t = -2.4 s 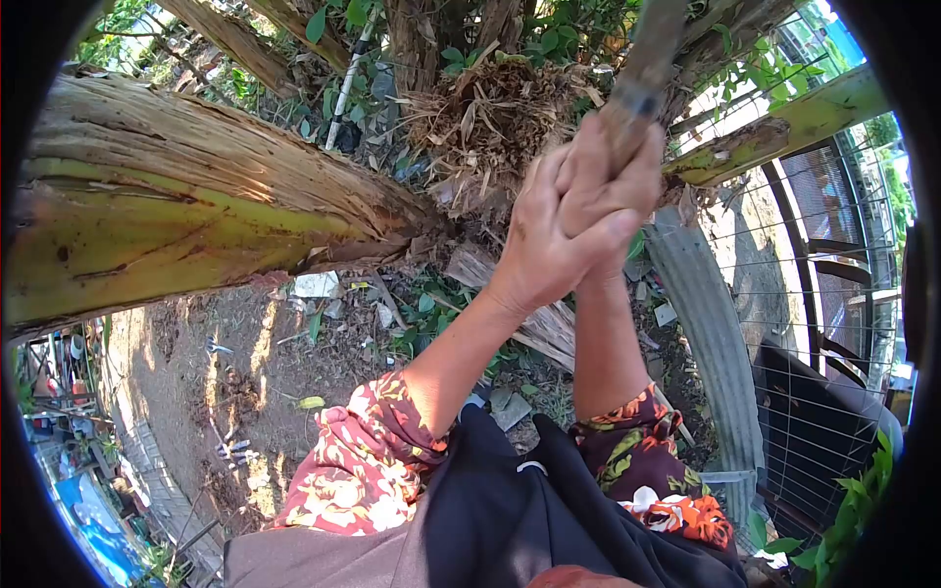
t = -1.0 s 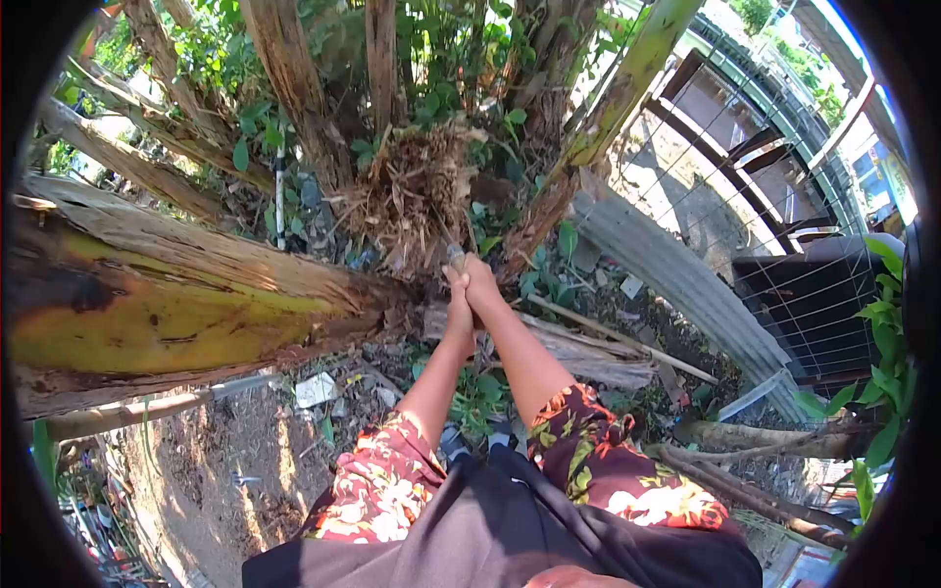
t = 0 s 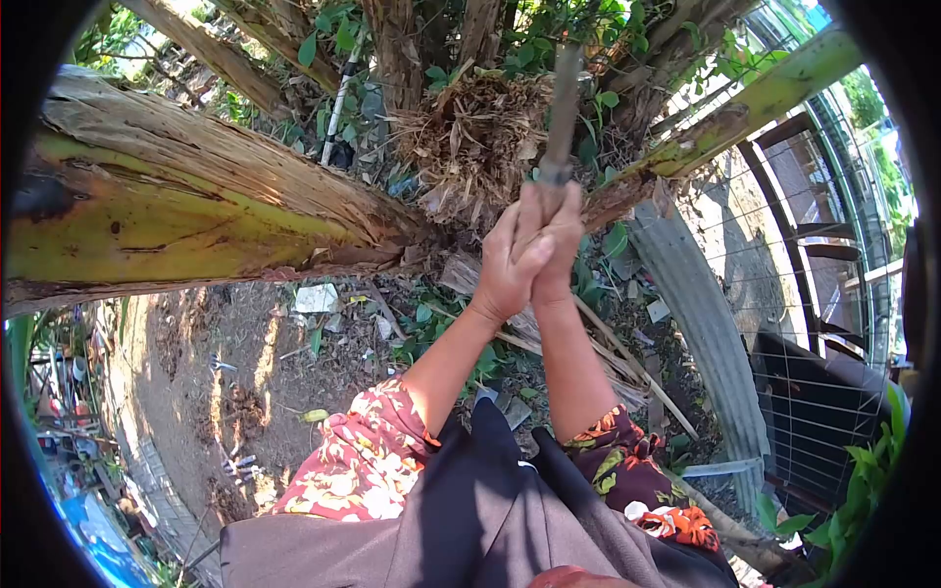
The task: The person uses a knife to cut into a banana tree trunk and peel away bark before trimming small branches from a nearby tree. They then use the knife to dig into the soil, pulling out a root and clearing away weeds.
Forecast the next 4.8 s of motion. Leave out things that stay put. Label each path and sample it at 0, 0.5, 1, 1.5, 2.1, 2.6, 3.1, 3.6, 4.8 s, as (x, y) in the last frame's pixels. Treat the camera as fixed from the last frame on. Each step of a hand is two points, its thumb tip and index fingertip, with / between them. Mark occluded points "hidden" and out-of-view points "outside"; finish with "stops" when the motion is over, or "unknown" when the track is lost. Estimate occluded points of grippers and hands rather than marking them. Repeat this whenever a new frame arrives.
large knife with wooden handle: (559, 147) (518, 169) (518, 190) (563, 173) (598, 214) (505, 221) (525, 216) (576, 214) (578, 236)
left hand: (546, 235)/(544, 208) (533, 235)/(536, 226) (518, 242)/(522, 241) (478, 196)/(470, 199) (539, 177)/(535, 173) (526, 240)/(505, 241) (495, 248)/(487, 254) (460, 244)/(459, 259) (532, 251)/(521, 260)
right hand: (523, 197)/(531, 198) (514, 207)/(529, 217) (511, 218)/(526, 229) (556, 193)/(546, 209) (579, 215)/(566, 215) (500, 232)/(501, 236) (516, 223)/(505, 233) (561, 230)/(547, 228) (556, 245)/(544, 245)

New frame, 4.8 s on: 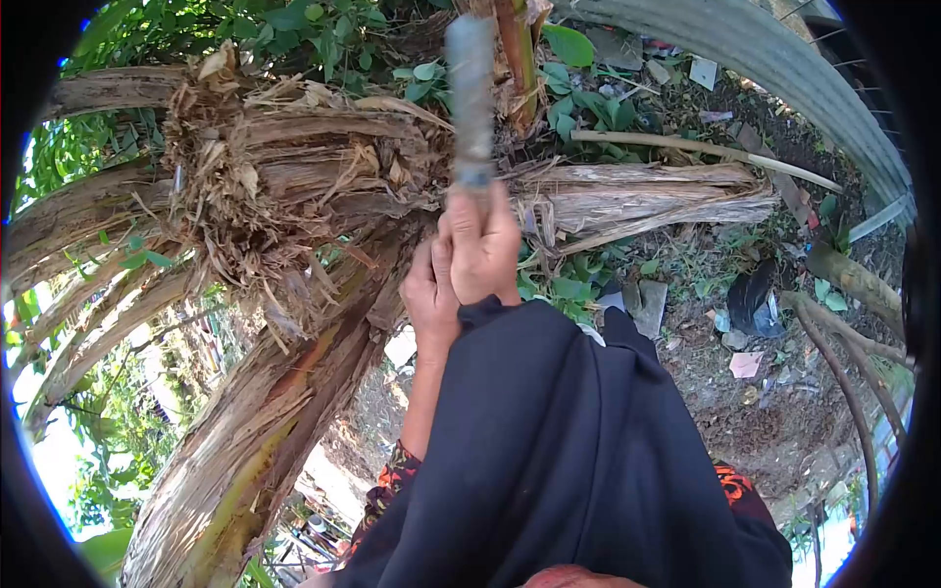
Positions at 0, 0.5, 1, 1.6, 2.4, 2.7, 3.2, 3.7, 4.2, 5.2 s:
large knife with wooden handle: (472, 140) (473, 126) (441, 150) (391, 190) (492, 240) (516, 343) outside hidden hidden (392, 514)
left hand: (431, 239)/(448, 241) (407, 217)/(426, 200) (403, 213)/(424, 190) (375, 276)/(410, 267) (418, 326)/(404, 315) (569, 472)/(547, 452) outside outside outside/(431, 575) (383, 548)/(388, 542)
right hand: (443, 205)/(444, 203) (430, 182)/(441, 179) (398, 223)/(411, 217) (395, 223)/(410, 210) (442, 275)/(452, 277) (500, 429)/(513, 418) outside (527, 568)/(557, 557) (440, 534)/(446, 526) (390, 514)/(397, 513)

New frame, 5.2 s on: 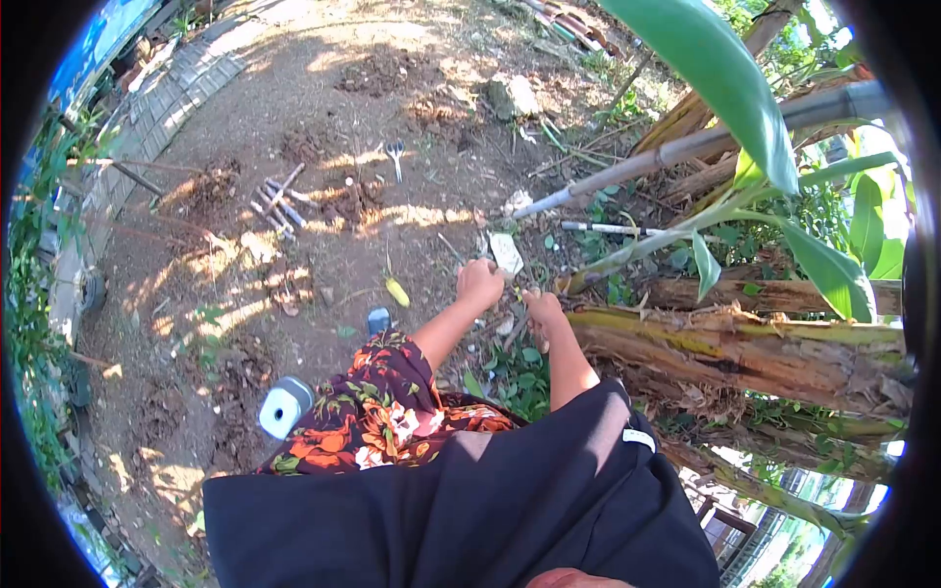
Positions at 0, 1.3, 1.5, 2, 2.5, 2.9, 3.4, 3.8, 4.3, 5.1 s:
large knife with wooden handle: (518, 291) outside outside outside (598, 14) (625, 26) (632, 33) (633, 32) (602, 39) outside
left hand: (505, 271)/(495, 270) (490, 34)/(484, 35) (527, 37)/(523, 38) (566, 47)/(564, 49) (597, 63)/(596, 65) (619, 77)/(619, 79) (625, 77)/(626, 79) (623, 73)/(624, 76) (587, 85)/(589, 90) outside
right hand: (521, 291)/(527, 309) outside outside (558, 2)/(568, 7) (590, 18)/(599, 25) (618, 31)/(627, 38) (626, 39)/(633, 46) (627, 35)/(633, 42) (599, 40)/(606, 48) outside/(550, 2)

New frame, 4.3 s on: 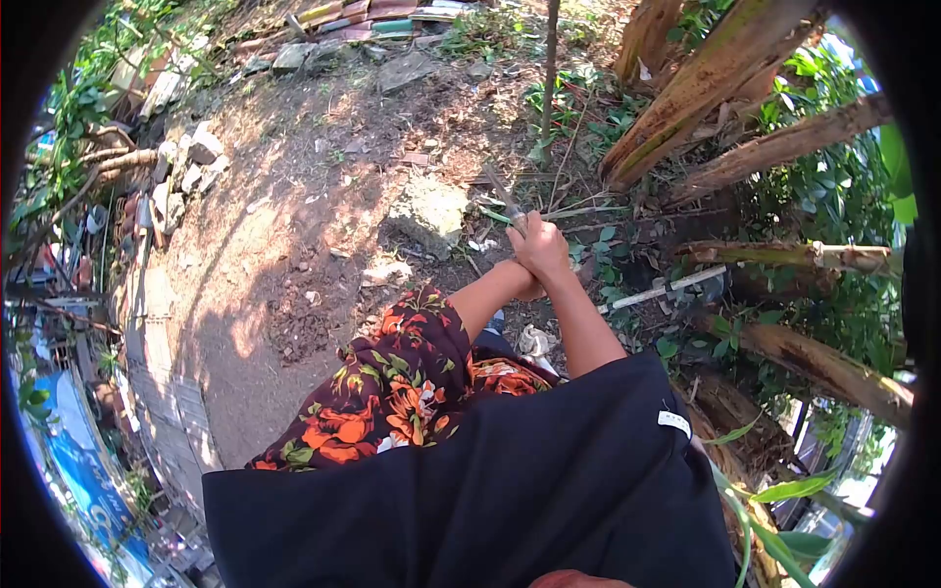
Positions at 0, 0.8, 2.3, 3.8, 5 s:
large knife with wooden handle: (510, 209) (361, 132) outside outside outside
left hand: (537, 285)/(541, 278) (329, 152)/(359, 153) outside outside outside
right hand: (511, 231)/(531, 227) (349, 150)/(359, 156) outside outside outside

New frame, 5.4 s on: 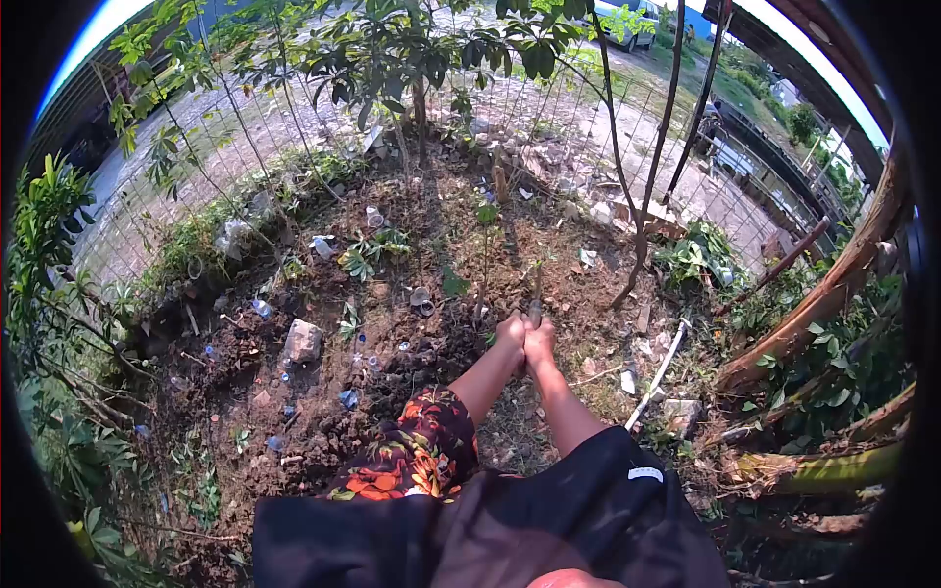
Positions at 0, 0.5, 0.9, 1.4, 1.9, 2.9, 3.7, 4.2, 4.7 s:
large knife with wooden handle: (535, 298) (586, 193) (595, 124) (612, 105) (607, 82) (608, 86) (656, 227) (703, 259) (775, 240)
small leafy branch: (547, 56) (547, 56) (547, 56) (547, 56) (541, 67) (529, 127) (611, 157) (724, 193) (781, 172)
left hand: (519, 311)/(528, 317) (545, 196)/(558, 207) (543, 107)/(555, 117) (554, 68)/(552, 79) (561, 74)/(564, 76) (554, 118)/(557, 120) (630, 185)/(629, 195) (711, 227)/(704, 229) (765, 213)/(765, 216)
right hand: (521, 315)/(530, 322) (577, 212)/(581, 218) (595, 140)/(600, 144) (614, 119)/(618, 117) (612, 100)/(619, 100) (614, 115)/(619, 113) (654, 233)/(659, 239) (690, 254)/(685, 261) (762, 230)/(758, 234)

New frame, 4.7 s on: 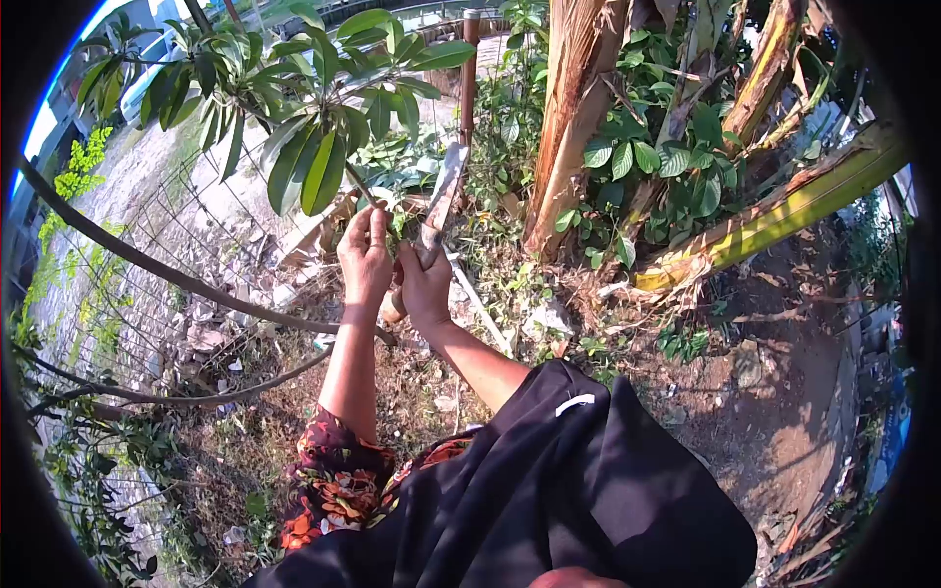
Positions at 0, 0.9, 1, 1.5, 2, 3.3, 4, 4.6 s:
large knife with wooden handle: (437, 220) (376, 58) (369, 45) (344, 51) (423, 97) (407, 262) (252, 475) (236, 561)
small leafy branch: (324, 118) (326, 3) outside (318, 63) hidden hidden hidden hidden
left hand: (377, 214)/(383, 208) (330, 95)/(347, 94) (328, 97)/(343, 95) (323, 83)/(342, 81) (396, 119)/(417, 128) (386, 281)/(403, 282) (257, 487)/(272, 484) (250, 575)/(254, 564)
right hand: (401, 246)/(405, 254) (346, 83)/(356, 84) (342, 63)/(352, 64) (331, 65)/(340, 68) (405, 107)/(416, 118) (396, 282)/(410, 287) (261, 492)/(272, 487) (256, 572)/(261, 564)

